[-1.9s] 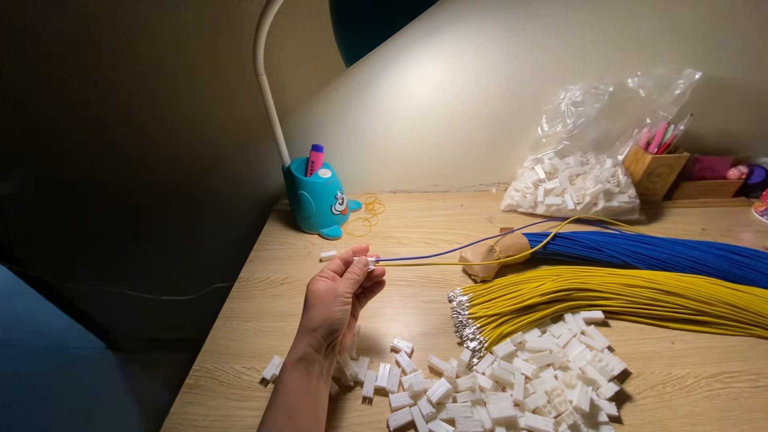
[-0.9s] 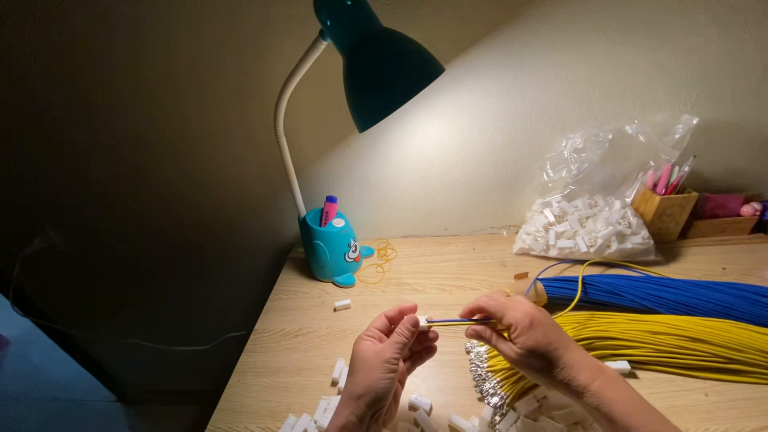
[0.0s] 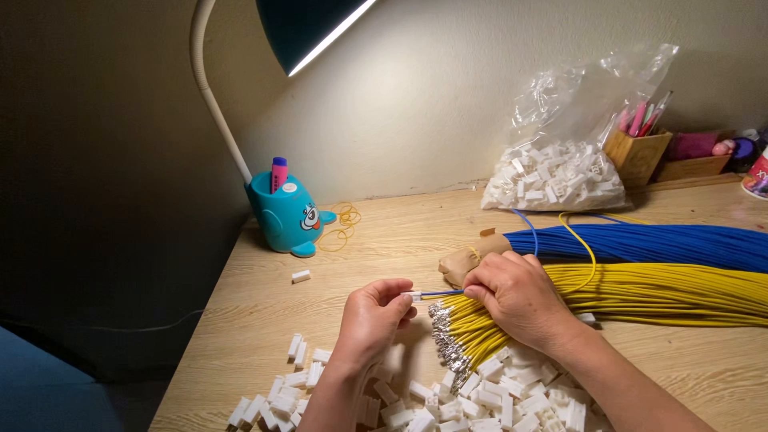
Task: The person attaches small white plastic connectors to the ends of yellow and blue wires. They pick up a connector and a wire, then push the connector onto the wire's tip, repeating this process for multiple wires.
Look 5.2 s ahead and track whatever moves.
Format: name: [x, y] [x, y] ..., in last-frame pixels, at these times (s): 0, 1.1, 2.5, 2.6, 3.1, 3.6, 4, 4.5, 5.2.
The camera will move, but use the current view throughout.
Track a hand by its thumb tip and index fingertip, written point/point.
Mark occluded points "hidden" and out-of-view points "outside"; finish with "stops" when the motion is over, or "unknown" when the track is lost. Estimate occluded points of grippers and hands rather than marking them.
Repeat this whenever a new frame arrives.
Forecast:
white connector with blue and yellow wires: [415, 295] [368, 297] [362, 300] [363, 301] [364, 297] [363, 296] [363, 298] [352, 309] [337, 276]
left hand: [410, 296]/[413, 285] [372, 302]/[374, 294] [371, 305]/[369, 301] [373, 305]/[368, 302] [372, 295]/[377, 289] [372, 298]/[373, 286] [372, 299]/[372, 294] [365, 305]/[366, 290] [300, 280]/[303, 260]
right hand: [467, 290]/[470, 293] [544, 294]/[533, 272] [534, 268]/[530, 264] [534, 268]/[530, 264] [536, 269]/[533, 266] [535, 269]/[532, 267] [533, 269]/[527, 266] [453, 311]/[452, 309] [439, 299]/[453, 303]

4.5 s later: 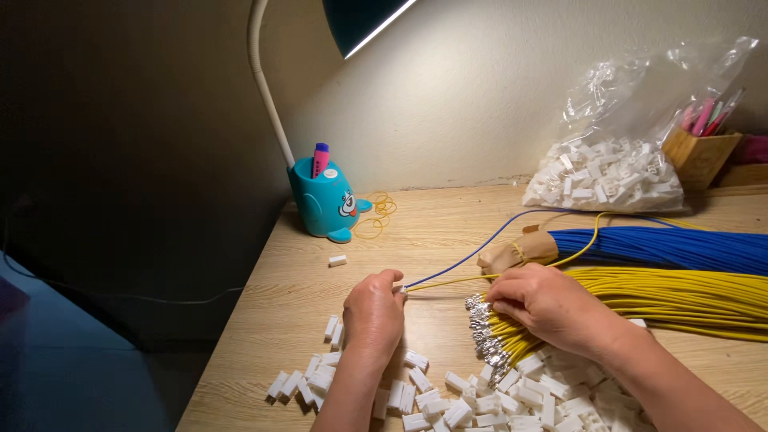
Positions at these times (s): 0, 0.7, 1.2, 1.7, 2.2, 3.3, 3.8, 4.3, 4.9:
white connector with blue and yellow wires: [401, 290] [379, 255] stops
small white plastic connector: [337, 259] [340, 259] [365, 252] [441, 290] [472, 277] [468, 263] [463, 281] stops
yellow wire with metal tip: [494, 305] [481, 298] [483, 295] [499, 275] [500, 276] [511, 256] [503, 259] [507, 282] [507, 282]
left hand: [398, 293]/[400, 279] [335, 264]/[339, 245] [359, 262]/[366, 253] [433, 294]/[438, 290] [465, 286]/[470, 280] [465, 275]/[464, 265] [461, 284]/[462, 272] [467, 293]/[466, 274] [461, 284]/[459, 270]
right hand: [491, 306]/[490, 304] [475, 293]/[489, 298] [477, 296]/[489, 296] [499, 278]/[502, 285] [505, 278]/[503, 279] [514, 257]/[524, 271] [506, 262]/[511, 272] [513, 284]/[515, 284] [512, 284]/[515, 284]

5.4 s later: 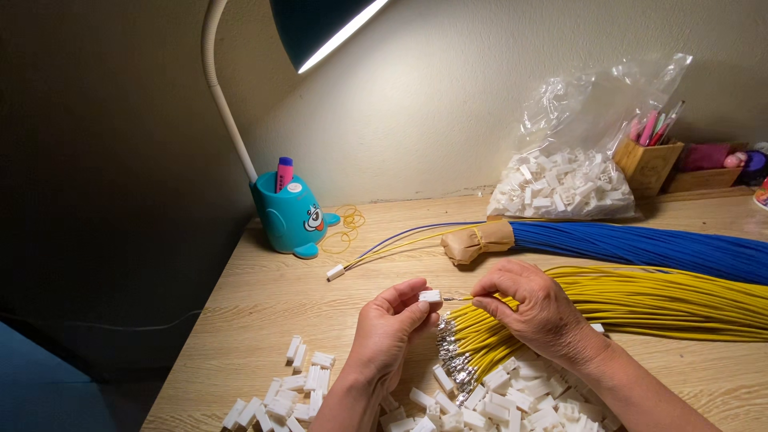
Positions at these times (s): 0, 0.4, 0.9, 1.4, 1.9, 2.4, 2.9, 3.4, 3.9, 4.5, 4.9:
small white plastic connector: [430, 296] [429, 296] [425, 292] [433, 301] [437, 302] [436, 304] [440, 306] [441, 306] [442, 310] [447, 307] [450, 307]
yellow wire with metal tip: [469, 298] [471, 294] [470, 290] [466, 298] [466, 299] [465, 303] [462, 303] stops
left hand: [430, 304]/[426, 284] [427, 300]/[424, 282] [430, 299]/[422, 277] [434, 303]/[436, 290] [434, 305]/[436, 295] [437, 305]/[436, 296] [441, 305]/[441, 297] [440, 305]/[441, 298] [441, 307]/[444, 300] stops
right hand: [473, 301]/[478, 299] [475, 297]/[479, 295] [477, 291]/[475, 287] [472, 299]/[472, 295] [472, 298]/[473, 298] [469, 299]/[473, 299] [468, 305]/[469, 300] [470, 308]/[470, 304] [463, 311]/[465, 311] stops

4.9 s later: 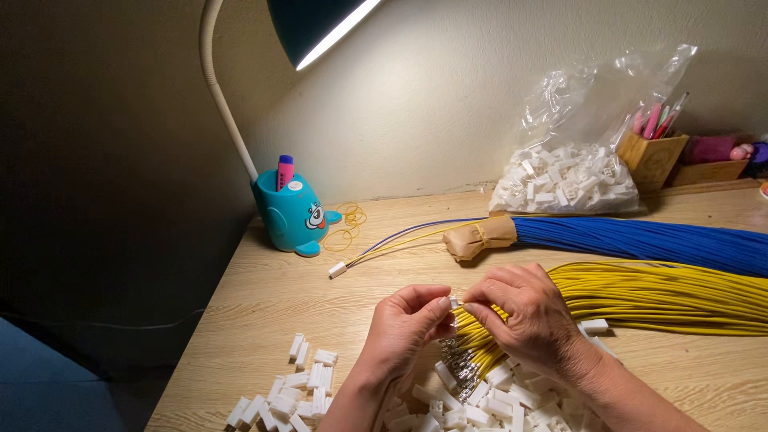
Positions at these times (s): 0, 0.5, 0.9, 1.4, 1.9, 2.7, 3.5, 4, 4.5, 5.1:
white connector with blue and yellow wires: [337, 270] [337, 270] [337, 270] [338, 267] [351, 263] [431, 290] [434, 295] stops
yellow wire with metal tip: [463, 304] [464, 305] [466, 310] [471, 290] [468, 292] [465, 294] [463, 302] [464, 305] stops
left hand: [450, 301]/[450, 293] [453, 303]/[451, 297] [453, 306]/[453, 299] [346, 272]/[333, 266] [348, 270]/[343, 277] [434, 306]/[432, 285] stops

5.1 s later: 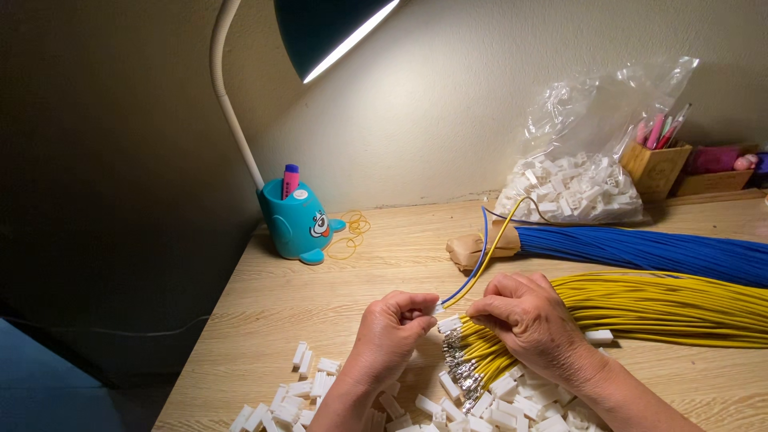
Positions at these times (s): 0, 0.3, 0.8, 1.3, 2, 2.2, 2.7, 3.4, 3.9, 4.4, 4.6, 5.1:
white connector with blue and yellow wires: [438, 308] [439, 310] [439, 309] [357, 253] [344, 279] stops
small white plastic connector: [450, 324] [450, 326] [449, 323] [464, 289] [445, 287] stops
yellow wire with metal tip: [467, 318] [468, 318] [467, 316] [483, 290] [463, 289] [481, 290] stops
yellow wire with metal tip: hidden hidden hidden hidden hidden [470, 322] [496, 264] [540, 263] [521, 276] [479, 299] [490, 293] [504, 305]
pile of loose white connectors: [526, 404] [526, 404] [526, 404] [526, 404] [526, 404] [526, 404] [526, 404] [557, 397] [574, 430] outside stops
left hand: [436, 320]/[438, 299] [437, 321]/[439, 300] [435, 320]/[438, 300] [357, 257]/[357, 251] [430, 341]/[432, 330] [449, 381]/[440, 362] [514, 390]/[510, 366] outside/[643, 392] outside [303, 349]/[283, 365] [300, 349]/[300, 365] [308, 358]/[310, 360]
right hand: [473, 318]/[472, 317] [473, 319]/[471, 317] [475, 318]/[471, 314] [486, 293]/[483, 286] [470, 297]/[466, 294] [470, 315]/[470, 315] [504, 266]/[503, 270] [548, 261]/[540, 272] [530, 276]/[528, 289] [488, 300]/[481, 297] [500, 293]/[498, 293] [513, 305]/[515, 307]

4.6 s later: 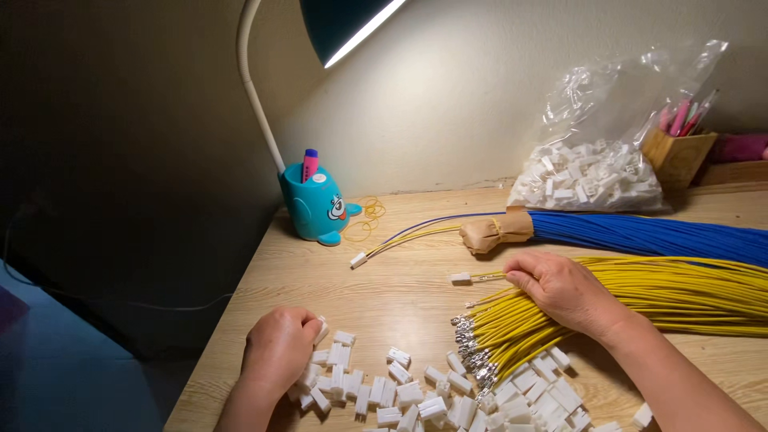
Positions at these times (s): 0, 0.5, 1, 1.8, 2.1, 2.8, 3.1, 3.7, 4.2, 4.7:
yellow wire with metal tip: [500, 277] [513, 288] [498, 299] [506, 299] [505, 302] [504, 301] [502, 303] [508, 292] [504, 296] [500, 300]
small white plastic connector: [320, 324] [327, 335] [445, 290] [472, 303] [474, 301] [468, 301] [469, 302] [466, 294] [469, 300] [470, 301]
left hand: [316, 323]/[316, 338] [324, 331]/[325, 334] [437, 290]/[446, 278] [474, 310]/[475, 298] [475, 305]/[474, 299] [468, 303]/[471, 293] [466, 305]/[473, 294] [459, 295]/[473, 290] [466, 291]/[473, 300] [459, 287]/[472, 296]
right hand: [509, 276]/[508, 277] [522, 289]/[524, 291] [505, 298]/[502, 297] [511, 301]/[510, 298] [509, 304]/[509, 299] [508, 306]/[509, 301] [507, 306]/[506, 300] [513, 296]/[510, 288] [509, 302]/[507, 294] [506, 302]/[505, 298]

